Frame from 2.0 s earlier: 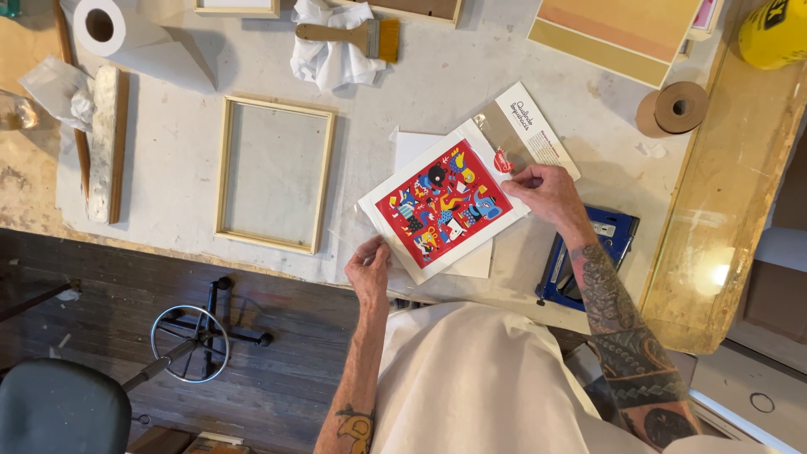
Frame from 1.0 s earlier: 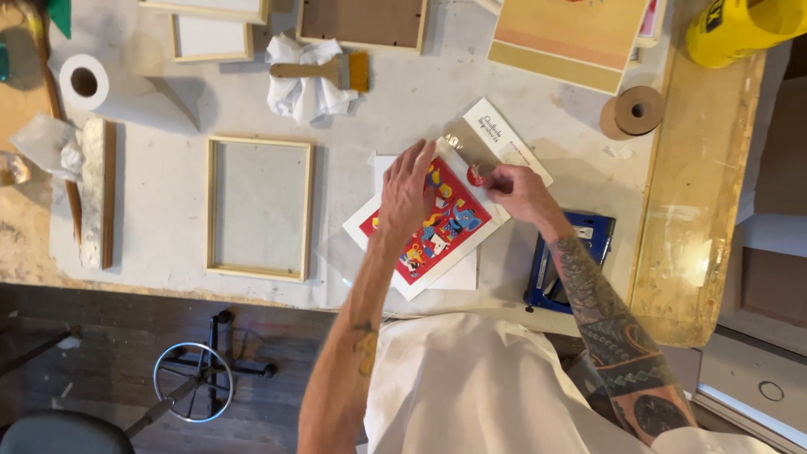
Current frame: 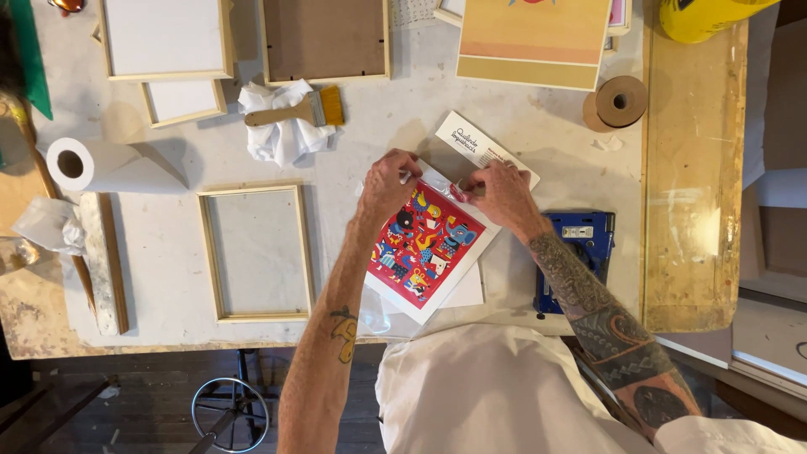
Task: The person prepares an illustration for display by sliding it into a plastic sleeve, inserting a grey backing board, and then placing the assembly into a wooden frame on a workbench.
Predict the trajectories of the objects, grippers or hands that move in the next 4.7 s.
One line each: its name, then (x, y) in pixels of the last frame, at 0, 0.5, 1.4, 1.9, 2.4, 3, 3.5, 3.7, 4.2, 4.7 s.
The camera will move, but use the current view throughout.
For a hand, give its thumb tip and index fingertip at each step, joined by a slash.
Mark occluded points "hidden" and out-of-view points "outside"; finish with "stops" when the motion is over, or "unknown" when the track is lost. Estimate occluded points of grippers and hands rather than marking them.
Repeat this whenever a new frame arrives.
red animal illustration print: (422, 242) (423, 247) (424, 257) (432, 260) (422, 271) (349, 331) (304, 405) (310, 407) (372, 305) (433, 246)
clear plastic sleeve with grey backing board: (454, 170) (453, 174) (447, 181) (446, 181) (428, 196) (335, 272) (291, 365) (291, 372) (364, 312) (422, 263)
left hand: (416, 181)/(421, 178) (413, 187)/(420, 173) (422, 192)/(420, 141) (423, 188)/(422, 155) (365, 189)/(411, 195) (223, 294)/(382, 162) (106, 347)/(315, 206) (115, 356)/(311, 216) (261, 192)/(330, 135) (427, 201)/(445, 189)
right hand: (462, 198)/(468, 191) (459, 199)/(464, 196) (451, 208)/(454, 201) (461, 206)/(460, 198) (441, 215)/(446, 211) (383, 254)/(381, 242) (347, 294)/(361, 292) (345, 297)/(350, 301) (398, 227)/(413, 206) (452, 185)/(458, 183)

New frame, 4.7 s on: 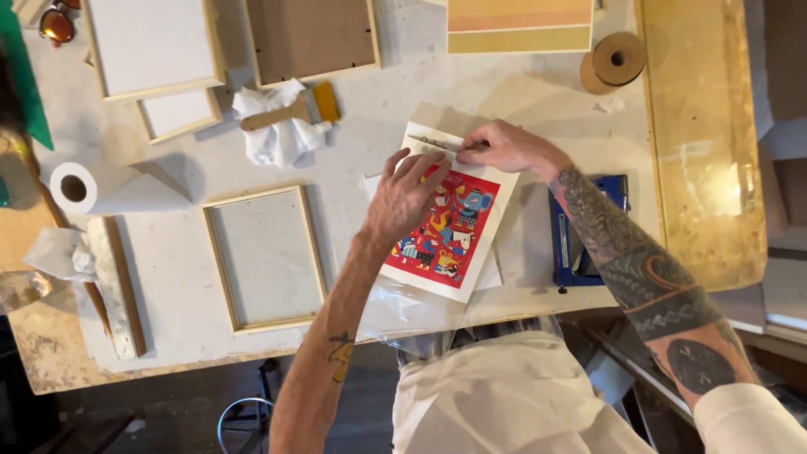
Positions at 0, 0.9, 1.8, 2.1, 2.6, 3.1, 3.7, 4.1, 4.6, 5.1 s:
red animal illustration print: (444, 227) (448, 217) (462, 206) (464, 206) (460, 207) (449, 219) (449, 230) (455, 236) (466, 234) (484, 227)
clear plastic sleeve with grey backing board: (435, 246) (435, 241) (430, 246) (427, 248) (423, 253) (413, 264) (417, 275) (418, 280) (424, 282) (430, 290)
left hand: (433, 182)/(450, 168) (441, 213)/(443, 207) (438, 234)/(444, 227) (440, 233)/(444, 225) (437, 231)/(444, 226) (436, 238)/(436, 230) (422, 222)/(395, 197) (427, 224)/(416, 199) (429, 229)/(418, 203) (441, 232)/(425, 211)
right hand: (456, 162)/(462, 161) (460, 159)/(469, 155) (491, 153)/(496, 150) (493, 148)/(498, 149) (488, 153)/(491, 150) (485, 168)/(493, 158) (484, 185)/(484, 174) (483, 180)/(484, 178) (496, 176)/(497, 174) (519, 168)/(519, 165)

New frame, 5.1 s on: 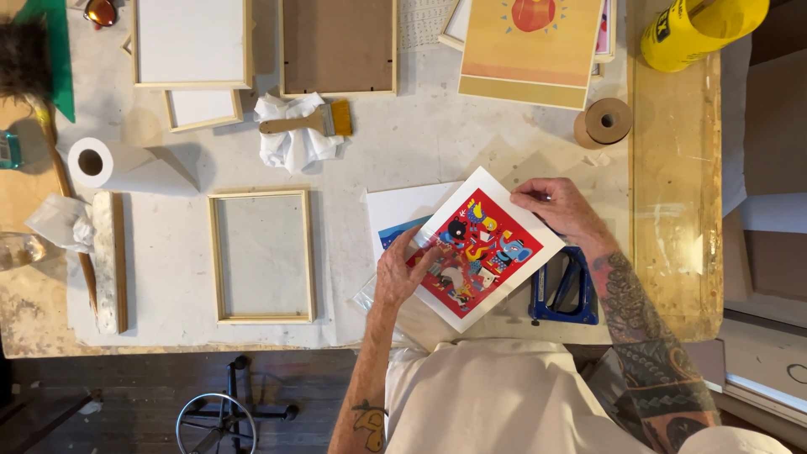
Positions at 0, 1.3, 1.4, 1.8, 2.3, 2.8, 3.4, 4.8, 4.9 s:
red animal illustration print: (474, 251) (572, 159) (585, 147) (659, 132) (648, 176) (605, 208) (422, 253) (256, 268) (254, 262)
clear plastic sleeve with grey backing board: (416, 303) (455, 273) (457, 262) (431, 208) (431, 197) (448, 202) stops
left hand: (434, 250)/(422, 229) (421, 251)/(420, 221) (414, 249)/(417, 218) (381, 195)/(385, 192) (382, 195)/(384, 179) (412, 201)/(397, 179) (433, 322)/(434, 328) (216, 278)/(214, 264) (214, 273)/(211, 259)
right hand: (512, 202)/(513, 199) (642, 93)/(632, 88) (668, 83)/(659, 88) (802, 77)/outside (786, 134)/(780, 129) (725, 166)/(707, 161) (489, 227)/(483, 217) (289, 282)/(302, 262) (289, 275)/(302, 256)

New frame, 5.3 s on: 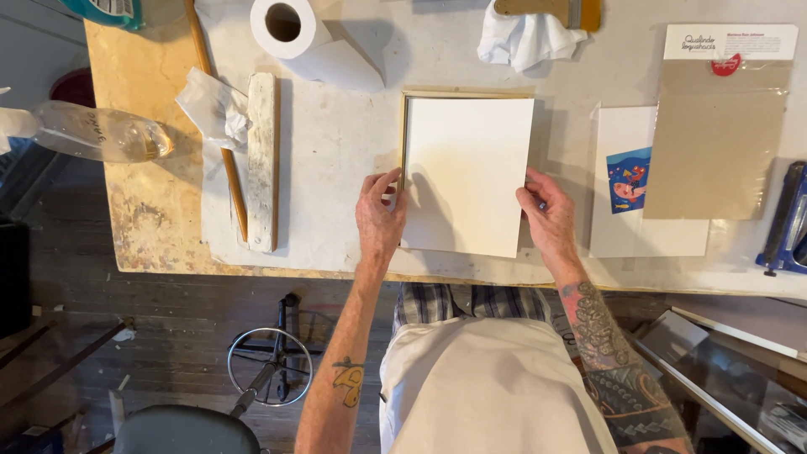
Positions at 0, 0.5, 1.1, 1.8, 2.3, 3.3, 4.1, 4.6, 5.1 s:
red animal illustration print: (465, 175) (463, 172) (464, 171) (461, 168) (462, 171) (442, 161) stops
left hand: (406, 193)/(401, 171) (397, 206)/(402, 185) (406, 212)/(406, 186) (400, 208)/(402, 180) (401, 212)/(401, 181) (383, 204)/(381, 178) (384, 202)/(381, 177) stops
right hand: (520, 191)/(527, 170) (516, 187)/(524, 168) (512, 194)/(521, 171) (520, 205)/(517, 174) (502, 210)/(519, 181) (479, 192)/(502, 167) (481, 189)/(501, 169) (484, 186)/(502, 170) (489, 183)/(502, 169)

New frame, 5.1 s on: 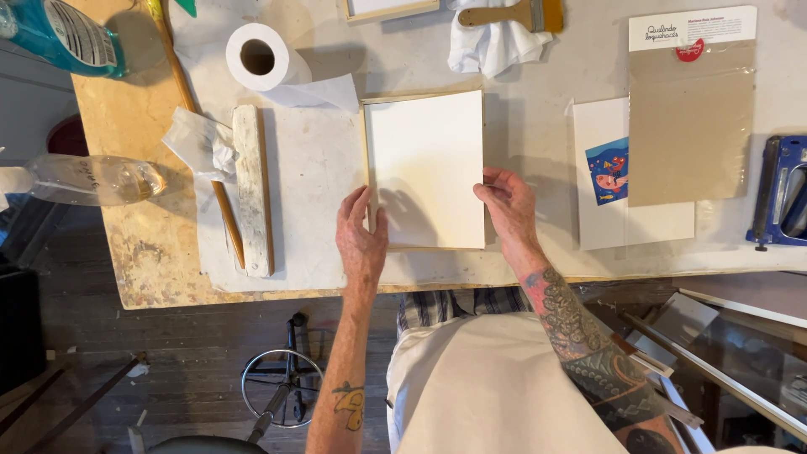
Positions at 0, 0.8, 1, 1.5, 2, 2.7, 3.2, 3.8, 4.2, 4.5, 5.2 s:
red animal illustration print: (426, 170) (334, 193) (368, 186) (422, 187) (440, 191) (521, 223) (535, 214) (563, 209) stops
clear plastic sleeve with grey backing board: (691, 107) (691, 107) (691, 107) (691, 107) (691, 107) (691, 107) (691, 107) (691, 107) (684, 111) (672, 117) (734, 58)
left hand: (378, 211)/(369, 188) (296, 224)/(292, 200) (307, 233)/(309, 209) (345, 224)/(354, 203) (361, 230)/(367, 207) (446, 238)/(453, 220) (459, 232)/(448, 215) (649, 169)/(623, 149) (666, 152)/(632, 119) (657, 145)/(624, 119) (710, 174)/(673, 128)
right hand: (474, 188)/(486, 172) (400, 202)/(398, 175) (455, 176)/(441, 166) (520, 188)/(502, 179) (529, 193)/(517, 186) (645, 254)/(643, 243) (795, 196)/outside (743, 158)/(779, 118) (734, 133)/(761, 105) (733, 124)/(737, 108) (789, 228)/outside

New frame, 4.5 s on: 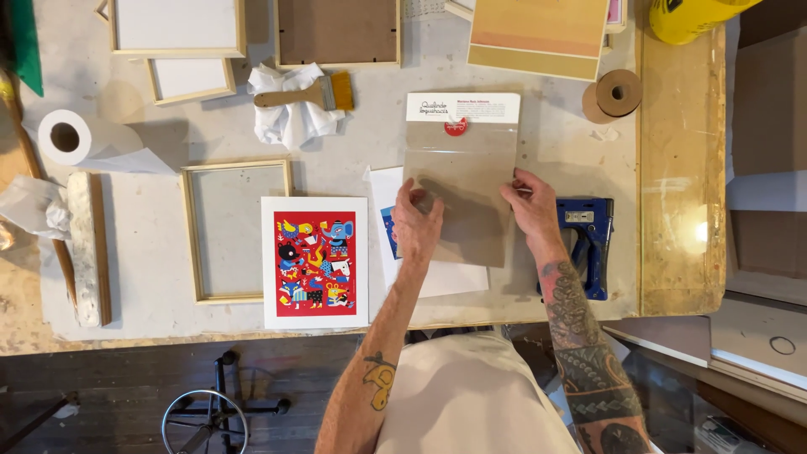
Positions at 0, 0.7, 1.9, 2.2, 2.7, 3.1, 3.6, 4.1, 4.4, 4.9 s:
clear plastic sleeve with grey backing board: (459, 179) (299, 165) (285, 323) (251, 385) (264, 376) (268, 372) (273, 362) (278, 400) (291, 450) (295, 449)
small blue illustrated card with yellow and white back: (391, 233) (391, 233) (391, 233) (391, 233) (391, 233) (424, 231) (429, 235) (410, 294) (424, 298) (422, 314)
left hand: (438, 205)/(413, 181) (313, 254)/(297, 214) (214, 353)/(206, 372) (178, 434)/(176, 414) (187, 413)/(185, 395) (192, 398)/(190, 382) (189, 366)/(172, 367) (196, 330)/(205, 325) (290, 299)/(320, 271) (379, 311)/(400, 292)
right hand: (502, 187)/(513, 172) (328, 305)/(308, 261) (373, 302)/(366, 271) (406, 291)/(391, 246) (448, 248)/(430, 197) (450, 250)/(438, 204) (457, 221)/(448, 202) (460, 266)/(465, 256) (461, 301)/(473, 297) (442, 281)/(450, 294)

